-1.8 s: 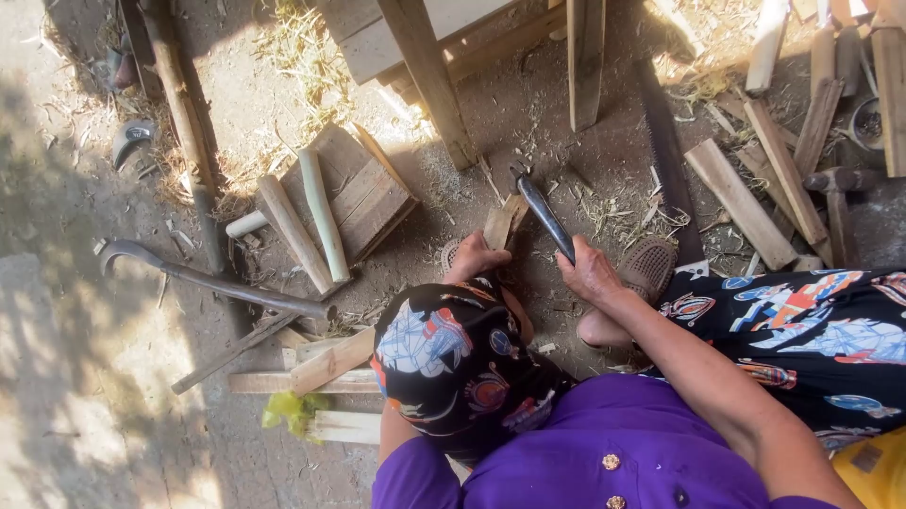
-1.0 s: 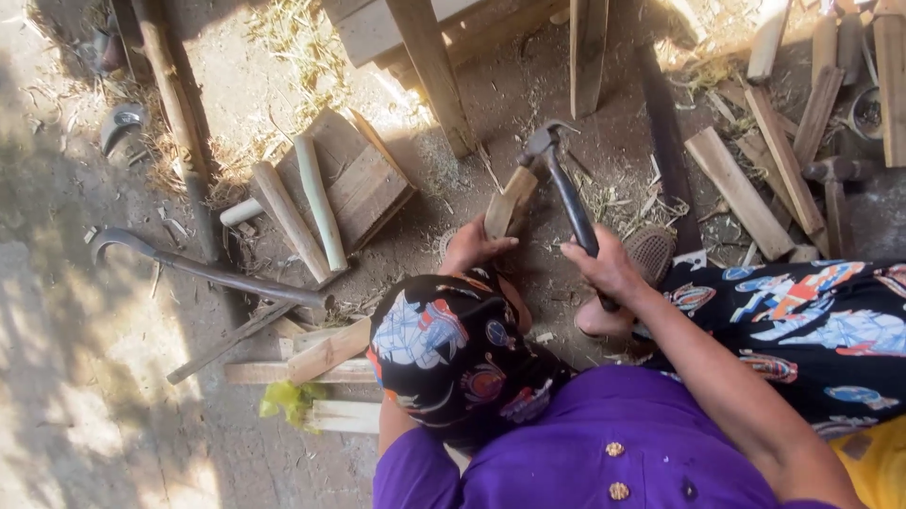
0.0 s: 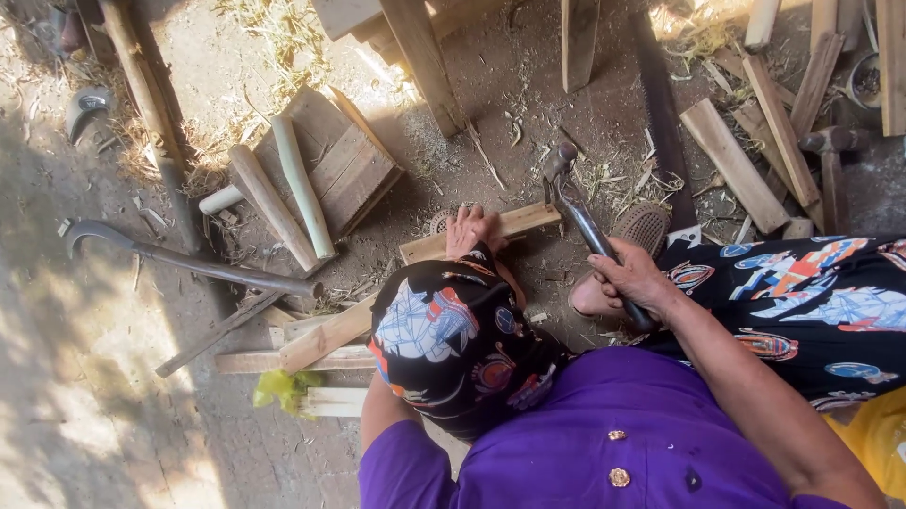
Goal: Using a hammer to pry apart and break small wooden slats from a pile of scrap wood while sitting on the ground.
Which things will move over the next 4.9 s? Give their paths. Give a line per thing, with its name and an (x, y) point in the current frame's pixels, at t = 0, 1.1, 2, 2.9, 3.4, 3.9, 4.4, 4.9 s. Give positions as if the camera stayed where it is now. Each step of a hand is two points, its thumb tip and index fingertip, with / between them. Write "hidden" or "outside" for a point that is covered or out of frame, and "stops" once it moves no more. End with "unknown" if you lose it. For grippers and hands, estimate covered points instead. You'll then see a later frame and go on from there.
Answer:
claw hammer with black handle: (590, 230) (585, 235) (585, 221) (589, 232) (577, 236) (575, 243) (570, 246) (566, 249)
short nailed-together wooden slats: (480, 233) (468, 223) (473, 220) (478, 222) (475, 222) (467, 211) stops
left hand: (499, 242)/(493, 222) (490, 228)/(489, 214) (495, 223)/(495, 212) (499, 229)/(501, 199) (501, 229)/(502, 197) (539, 187)/(541, 185) stops
right hand: (593, 258)/(588, 246) (588, 255)/(591, 264) (600, 255)/(610, 249) (599, 266)/(612, 259) (599, 275)/(614, 266) (593, 279)/(604, 271) (593, 298)/(593, 288) (586, 298)/(589, 288)

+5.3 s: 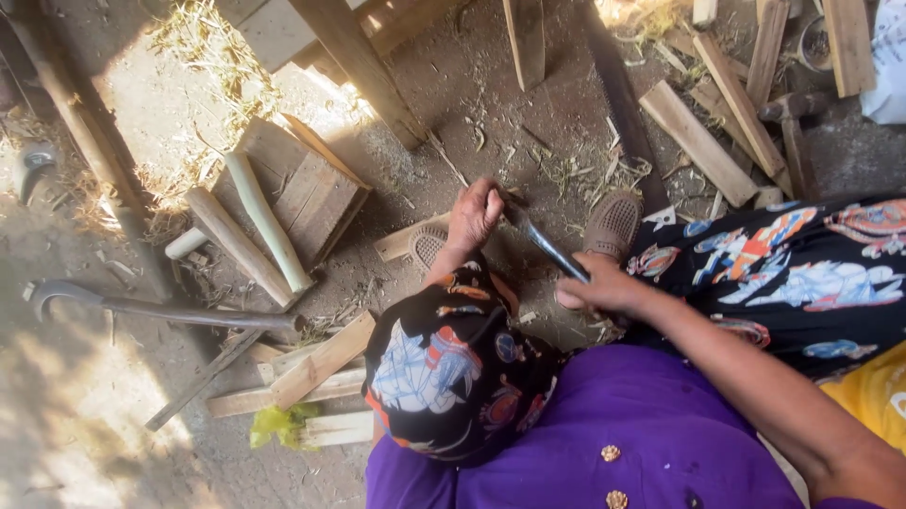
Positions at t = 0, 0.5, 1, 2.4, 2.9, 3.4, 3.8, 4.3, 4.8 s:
claw hammer with black handle: (546, 245) (547, 264) (537, 265) (554, 244) (553, 236) (555, 240) (553, 247) (548, 256) (548, 259)
left hand: (498, 192)/(500, 189) (507, 193)/(501, 185) (498, 201)/(501, 204) (524, 168)/(524, 158) (527, 163)/(525, 155) (526, 170)/(523, 165) (524, 179)/(525, 177) (520, 188)/(530, 188) (515, 191)/(527, 191)
right hand: (565, 284)/(570, 284) (556, 294)/(552, 286) (557, 308)/(558, 308) (566, 288)/(564, 282) (567, 281)/(567, 276) (567, 285)/(568, 281) (566, 293)/(568, 290) (567, 312)/(566, 308) (568, 308)/(568, 306)

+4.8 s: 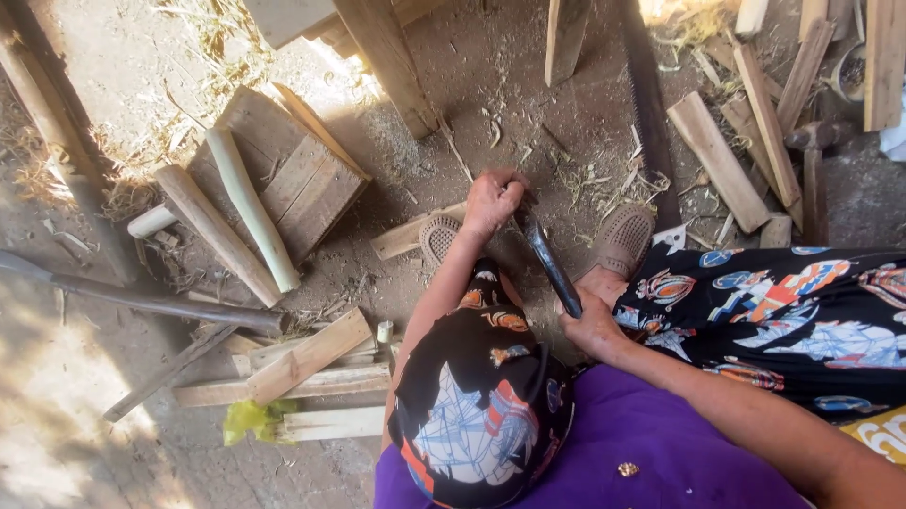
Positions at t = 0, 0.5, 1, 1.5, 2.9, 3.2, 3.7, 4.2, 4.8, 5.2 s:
claw hammer with black handle: (546, 259) (545, 248) (542, 231) (549, 222) (573, 182) (579, 176) (571, 212) (576, 186) (594, 184) (600, 170)
left hand: (522, 188)/(534, 189) (509, 189)/(526, 183) (500, 170)/(505, 168) (503, 157)/(500, 160) (383, 215)/(384, 216) (387, 218)/(389, 225) (392, 219)/(394, 221) (394, 223)/(397, 228) (394, 222)/(395, 229) (401, 220)/(399, 228)
right hand: (563, 311)/(562, 309) (564, 300)/(565, 293) (560, 297)/(564, 282) (585, 268)/(587, 249) (647, 189)/(641, 197) (651, 173)/(647, 182) (646, 238)/(631, 217) (665, 186)/(661, 186) (666, 178)/(668, 183) (671, 159)/(665, 160)

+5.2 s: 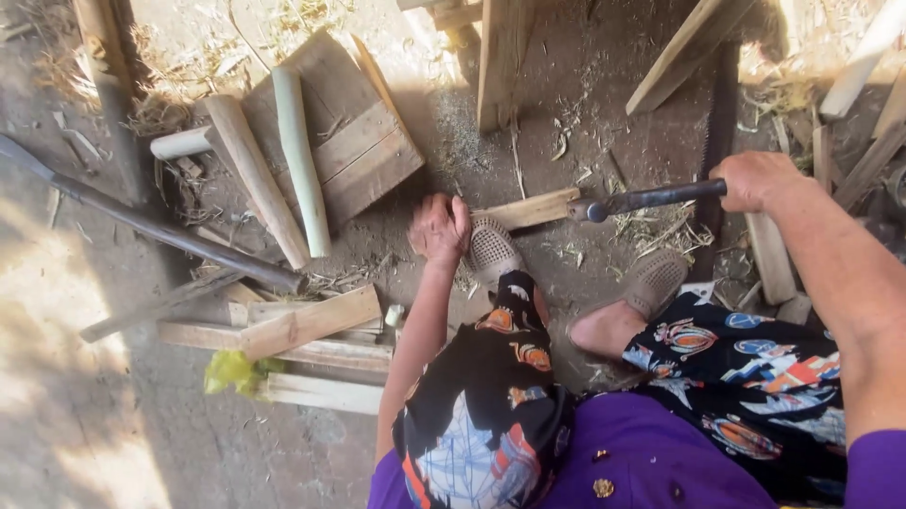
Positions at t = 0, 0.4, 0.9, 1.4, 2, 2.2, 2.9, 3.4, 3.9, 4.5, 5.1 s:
claw hammer with black handle: (660, 197) (647, 211) (612, 259) (586, 273) (642, 262) (625, 254) (620, 262) (600, 261) (571, 234) (632, 210) (670, 181)
left hand: (456, 200)/(449, 207) (455, 196)/(446, 202) (574, 194)/(578, 181) (563, 183)/(568, 166) (616, 180)/(626, 145) (616, 175)/(620, 146) (614, 175)/(619, 153) (615, 172)/(615, 153) (594, 195)/(596, 151) (667, 219)/(693, 181) (735, 132)/(745, 109)
right hand: (737, 203)/(729, 202) (732, 239)/(713, 232) (641, 307)/(638, 290) (570, 312)/(568, 304) (644, 308)/(656, 320) (630, 306)/(619, 300) (626, 314)/(616, 305) (585, 291)/(575, 297) (528, 248)/(525, 257) (596, 199)/(564, 204) (624, 178)/(670, 131)

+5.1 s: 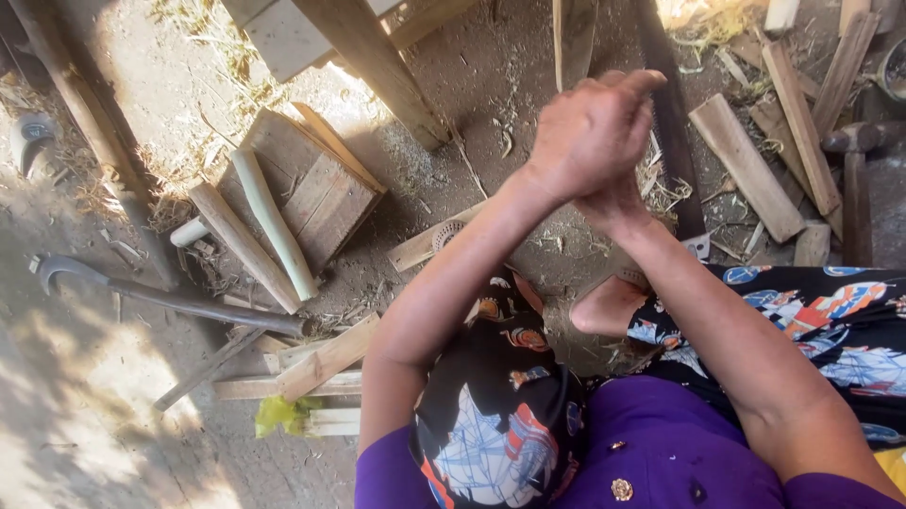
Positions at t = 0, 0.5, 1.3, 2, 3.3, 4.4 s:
claw hammer with black handle: (595, 163) (654, 150) (605, 278) (596, 266) (586, 268) (546, 251)
short nailed-together wooden slats: (459, 232) (459, 232) (458, 237) (450, 331) (472, 217) (498, 272)
left hand: (640, 99)/(650, 71) (521, 190)/(517, 163) (483, 222)/(476, 199) (456, 318)/(431, 304) (451, 182)/(427, 158) (469, 214)/(468, 204)
right hand: (549, 170)/(586, 111) (669, 111)/(678, 112) (600, 299)/(580, 281) (607, 282)/(572, 275) (577, 298)/(570, 280) (546, 275)/(549, 275)

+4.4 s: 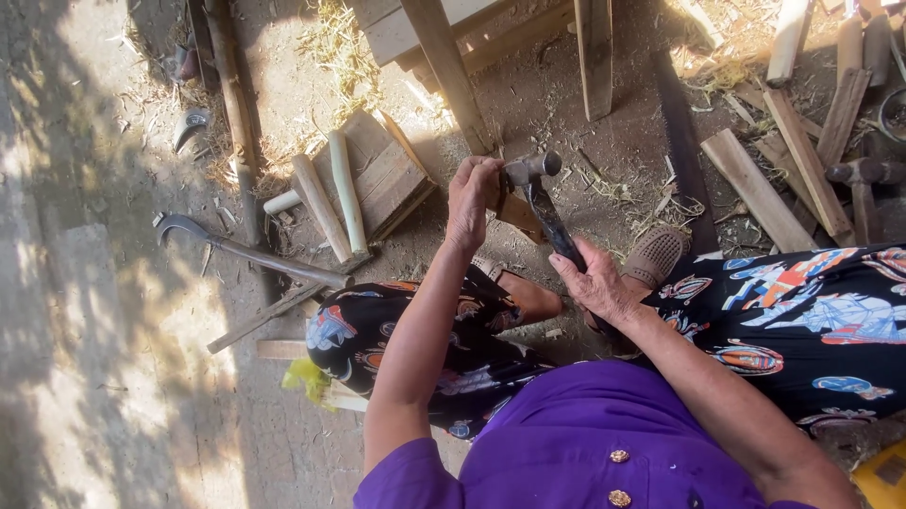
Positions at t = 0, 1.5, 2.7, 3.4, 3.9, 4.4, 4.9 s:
claw hammer with black handle: (558, 230) (555, 226) (578, 211) (582, 213) (608, 228) (579, 212) (605, 181)
short nailed-together wooden slats: (512, 208) (508, 204) (528, 189) (530, 199) (535, 189) (529, 201) (535, 189)
left hand: (498, 166)/(500, 167) (491, 181)/(502, 182) (514, 177)/(514, 172) (513, 186)/(513, 182) (511, 180)/(512, 177) stops
right hand: (556, 248)/(560, 254) (559, 256)/(565, 257) (583, 251)/(594, 248) (583, 253)/(596, 252) (588, 243)/(599, 251) (587, 252)/(598, 252) (587, 221)/(601, 224)

